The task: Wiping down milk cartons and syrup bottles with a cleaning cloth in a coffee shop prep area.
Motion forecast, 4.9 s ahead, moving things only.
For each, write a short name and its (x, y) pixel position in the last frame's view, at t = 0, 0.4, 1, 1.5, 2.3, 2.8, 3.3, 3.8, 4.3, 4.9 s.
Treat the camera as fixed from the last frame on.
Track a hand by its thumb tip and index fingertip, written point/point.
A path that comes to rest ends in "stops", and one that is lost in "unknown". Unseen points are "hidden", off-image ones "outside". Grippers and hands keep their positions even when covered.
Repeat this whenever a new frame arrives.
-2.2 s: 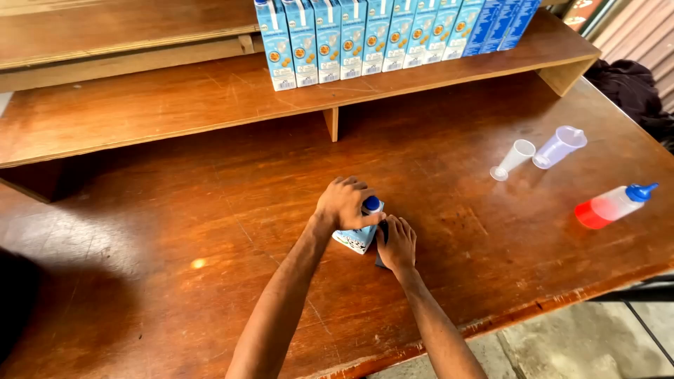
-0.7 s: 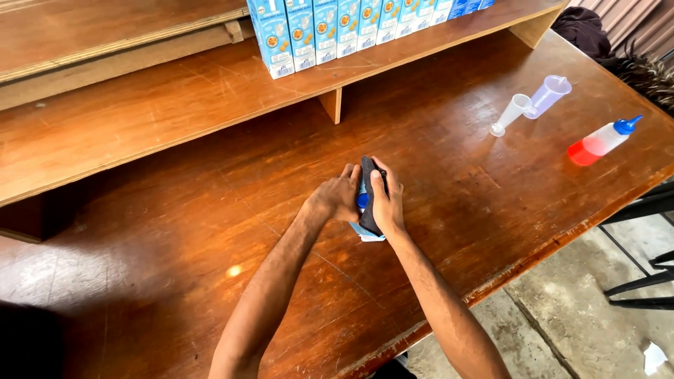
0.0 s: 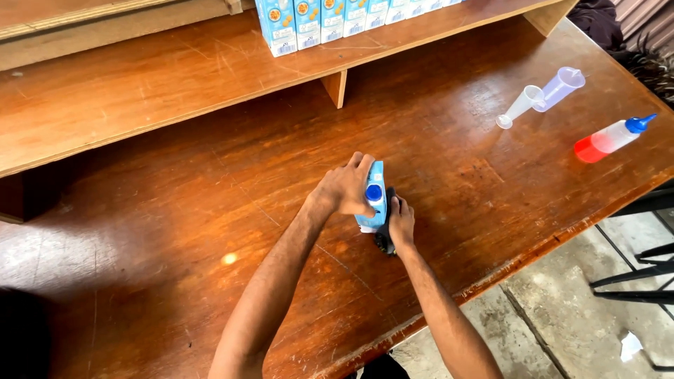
light blue milk carton: (372, 201) (376, 202) (358, 200) (371, 202) (363, 196) (355, 198) (357, 194) (339, 197) (340, 196) (362, 198)
dark grey cleaning cloth: (386, 223) (391, 216) (373, 199) (382, 226) (371, 190) (374, 206) (374, 216) (352, 193) (352, 195) (368, 183)
left hand: (370, 215)/(371, 170) (377, 217)/(378, 174) (356, 220)/(351, 172) (372, 218)/(371, 171) (366, 216)/(357, 170) (352, 218)/(342, 172) (358, 218)/(347, 171) (346, 218)/(328, 175) (347, 221)/(328, 176) (363, 213)/(343, 172)
right hand: (395, 195)/(394, 194) (405, 182)/(404, 179) (372, 162)/(371, 162) (390, 195)/(389, 195) (378, 154)/(377, 150) (373, 172)/(373, 172) (380, 190)/(379, 184) (343, 165)/(344, 158) (346, 171)/(343, 158) (350, 154)/(348, 147)

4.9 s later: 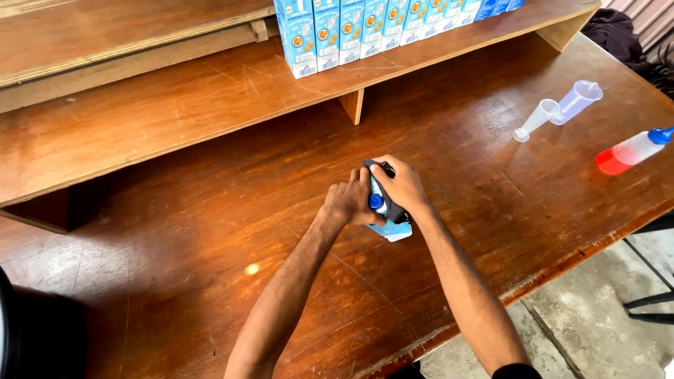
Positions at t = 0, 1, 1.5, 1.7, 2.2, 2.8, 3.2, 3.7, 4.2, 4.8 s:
light blue milk carton: (383, 210) (409, 208) (405, 211) (404, 210) (407, 213) (407, 212) (411, 220) (399, 219) (387, 221) (395, 216)
dark grey cleaning cloth: (390, 195) (440, 210) (431, 213) (440, 228) (427, 197) (427, 220) (425, 199) (369, 219) (382, 225) (402, 204)
left hand: (384, 224)/(364, 183) (422, 182)/(421, 177) (414, 182)/(411, 179) (414, 181)/(410, 179) (415, 178)/(411, 180) (416, 175)/(410, 180) (429, 176)/(409, 172) (364, 191)/(355, 176) (356, 217)/(343, 197) (373, 204)/(353, 192)
right hand: (372, 166)/(370, 160) (437, 178)/(435, 170) (424, 181)/(423, 175) (428, 198)/(426, 191) (414, 165)/(414, 159) (436, 192)/(430, 183) (427, 173)/(426, 166) (369, 214)/(360, 191) (379, 217)/(367, 202) (403, 197)/(399, 182)

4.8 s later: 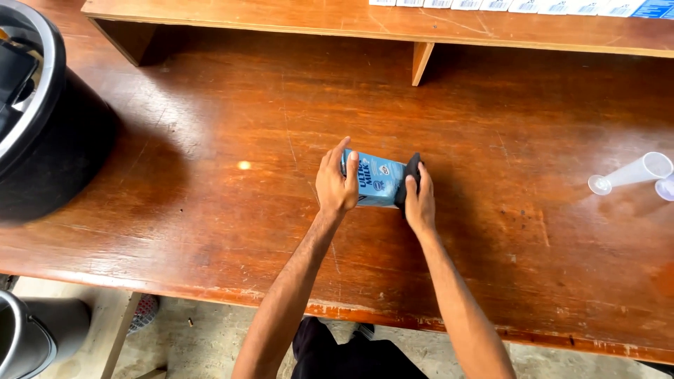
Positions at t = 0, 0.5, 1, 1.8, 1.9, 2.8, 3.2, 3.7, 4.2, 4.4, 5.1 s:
light blue milk carton: (374, 180) (392, 175) (388, 170) (369, 174) (368, 173) (383, 171) (392, 172) (401, 171) (403, 169) (403, 173) (395, 172)
dark grey cleaning cloth: (408, 181) (409, 199) (394, 195) (380, 162) (379, 162) (401, 165) (414, 190) (411, 209) (417, 177) (416, 169) (412, 172)
left hand: (355, 155)/(348, 137) (392, 140)/(376, 122) (380, 135)/(372, 119) (349, 150)/(344, 126) (350, 148)/(345, 124) (373, 143)/(364, 124) (393, 136)/(377, 122) (413, 132)/(397, 117) (427, 130)/(412, 114) (434, 129)/(419, 112) (410, 136)/(392, 113)
right hand: (411, 174)/(420, 160) (418, 191)/(419, 172) (398, 191)/(398, 170) (380, 144)/(376, 135) (380, 148)/(376, 136) (404, 146)/(400, 136) (422, 181)/(425, 166) (420, 197)/(423, 181) (424, 160)/(421, 146) (421, 151)/(417, 140) (416, 146)/(412, 137)

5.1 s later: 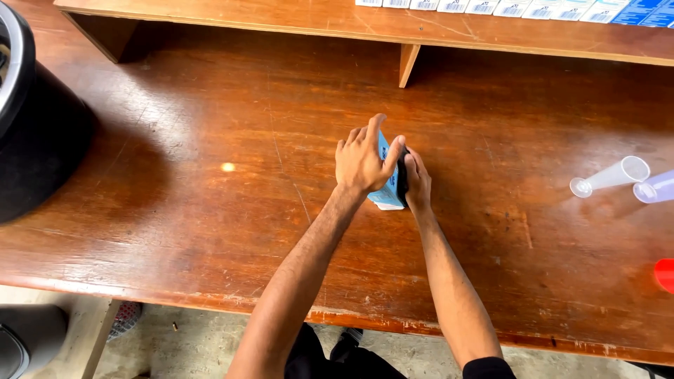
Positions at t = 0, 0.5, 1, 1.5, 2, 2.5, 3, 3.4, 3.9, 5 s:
light blue milk carton: (386, 177) (394, 186) (392, 180) (378, 167) (370, 172) (374, 184) (363, 183) (358, 190) (362, 183) (364, 181)
dark grey cleaning cloth: (403, 177) (390, 223) (407, 163) (392, 158) (403, 182) (421, 174) (361, 177) (380, 187) (375, 182) (396, 190)
left hand: (401, 141)/(383, 118) (440, 149)/(424, 126) (415, 126)/(417, 105) (400, 139)/(386, 111) (372, 164)/(335, 146) (367, 190)/(357, 150) (356, 201)/(349, 166) (355, 206)/(342, 170) (370, 201)/(355, 165) (361, 188)/(338, 160)
right hand: (408, 151)/(404, 142) (403, 203)/(409, 190) (417, 150)/(419, 129) (401, 140)/(399, 126) (407, 170)/(409, 159) (433, 156)/(432, 143) (361, 174)/(353, 152) (380, 176)/(374, 165) (363, 164)/(356, 152) (403, 167)/(396, 164)

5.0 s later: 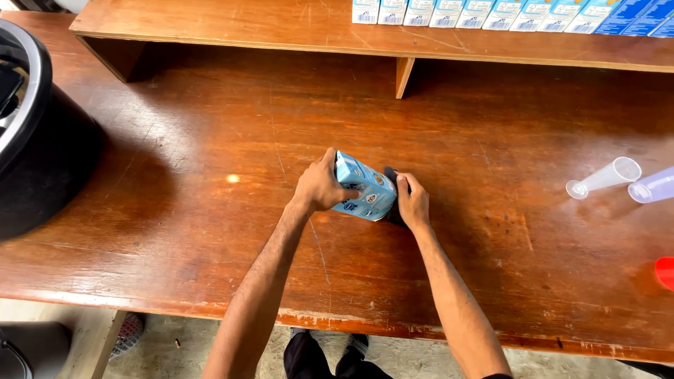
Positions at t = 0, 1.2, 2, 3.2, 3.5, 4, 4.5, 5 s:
light blue milk carton: (362, 188) (377, 191) (404, 200) (398, 193) (398, 197) (397, 196) (393, 190) (392, 190)
dark grey cleaning cloth: (394, 197) (394, 190) (423, 242) (424, 228) (430, 227) (424, 185) (409, 159) (424, 174)
left hand: (359, 195)/(337, 169) (380, 205)/(368, 168) (404, 206)/(412, 170) (410, 230)/(381, 183) (398, 236)/(381, 188) (416, 210)/(387, 144) (411, 209)/(390, 149) (403, 204)/(385, 147)
right hand: (400, 175)/(393, 172) (401, 170)/(389, 159) (424, 209)/(421, 209) (409, 227)/(436, 199) (421, 224)/(445, 207) (413, 172)/(413, 152) (401, 154)/(396, 145) (408, 177)/(402, 164)

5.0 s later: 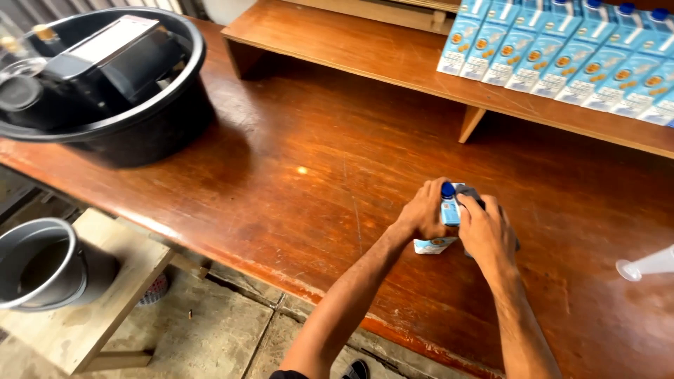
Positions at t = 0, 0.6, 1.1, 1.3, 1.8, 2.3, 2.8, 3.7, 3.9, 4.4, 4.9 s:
dark grey cleaning cloth: (479, 212) (476, 216) (467, 207) (462, 201) (461, 202) (479, 222) (459, 197) (468, 213) (462, 210) (474, 217) (458, 193)
left hand: (452, 234)/(449, 179) (459, 232)/(440, 179) (460, 230)/(441, 181) (460, 229)/(438, 178) (457, 227)/(433, 180) (465, 228)/(434, 183) (473, 229)/(439, 184) (456, 226)/(431, 183) (455, 226)/(428, 182) (468, 225)/(427, 180) (468, 224)/(426, 186)
right hand: (463, 210)/(460, 198) (461, 219)/(457, 202) (454, 200)/(451, 190) (448, 191)/(443, 182) (454, 196)/(443, 187) (465, 217)/(455, 211) (442, 183)/(432, 179) (452, 216)/(441, 212) (443, 213)/(435, 209) (464, 212)/(455, 206) (441, 181)/(432, 178)

